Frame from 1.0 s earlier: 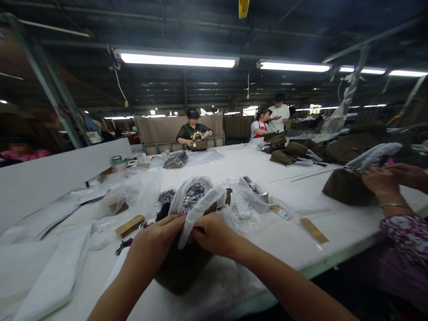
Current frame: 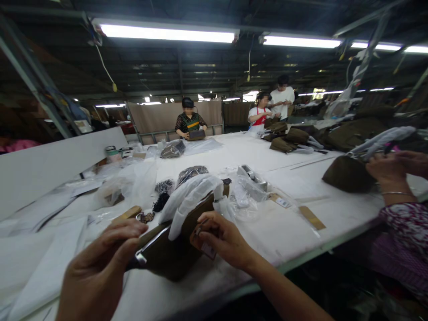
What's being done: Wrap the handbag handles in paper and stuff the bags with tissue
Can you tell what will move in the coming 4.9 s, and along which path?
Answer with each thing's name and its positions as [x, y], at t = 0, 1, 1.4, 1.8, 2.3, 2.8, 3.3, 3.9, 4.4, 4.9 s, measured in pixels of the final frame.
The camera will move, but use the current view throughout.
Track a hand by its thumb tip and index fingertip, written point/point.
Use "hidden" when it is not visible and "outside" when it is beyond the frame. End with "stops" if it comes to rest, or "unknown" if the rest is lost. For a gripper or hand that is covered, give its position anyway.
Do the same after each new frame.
olive handbag with paper-wrapped handles: [179, 239] [180, 233] [179, 233] [182, 229] [180, 229] [181, 227] [182, 227] [185, 235] [188, 218] [189, 217]
right hand: [200, 235]/[199, 222] [198, 231]/[190, 228] [194, 233]/[193, 233] [196, 226]/[198, 226] [193, 232]/[195, 227] [191, 235]/[192, 230] [187, 238]/[187, 236] [195, 195]/[194, 194] [190, 178]/[182, 178] [207, 176]/[205, 165]

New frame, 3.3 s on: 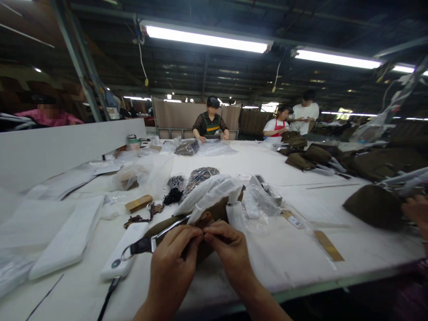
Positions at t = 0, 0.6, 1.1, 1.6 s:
olive handbag with paper-wrapped handles: [201, 225] [207, 234] [213, 217] [211, 217]
left hand: [198, 236]/[203, 238] [210, 192]/[207, 178] [205, 172]/[206, 159] [202, 184]/[204, 175]
right hand: [205, 237]/[205, 235] [221, 196]/[218, 195] [220, 178]/[210, 177] [231, 179]/[231, 169]

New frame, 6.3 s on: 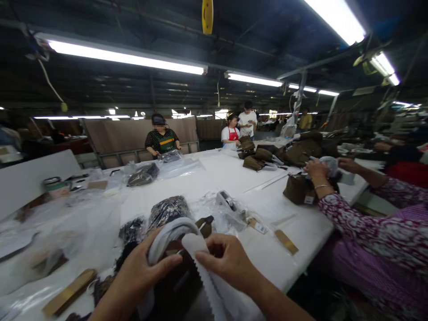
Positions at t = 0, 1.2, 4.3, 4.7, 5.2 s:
olive handbag with paper-wrapped handles: [181, 281] [164, 298] hidden hidden hidden
left hand: [181, 250]/[173, 231] [164, 251]/[157, 235] unknown
right hand: [196, 257]/[201, 258] [188, 264]/[187, 275] unknown

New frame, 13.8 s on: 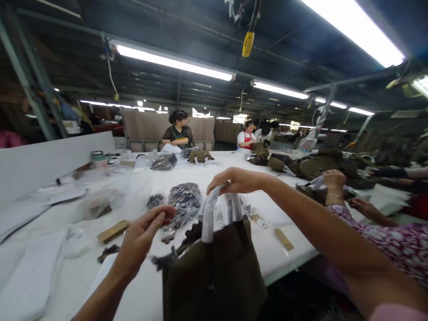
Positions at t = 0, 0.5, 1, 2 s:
olive handbag with paper-wrapped handles: [213, 267] [203, 262] [209, 244] [200, 249]
left hand: [167, 215]/[172, 209] [191, 247]/[204, 238] [218, 227]/[218, 219] [201, 277]/[214, 273]
right hand: [219, 193]/[209, 193] [201, 196]/[192, 208] [220, 198]/[205, 192] [228, 222]/[229, 222]

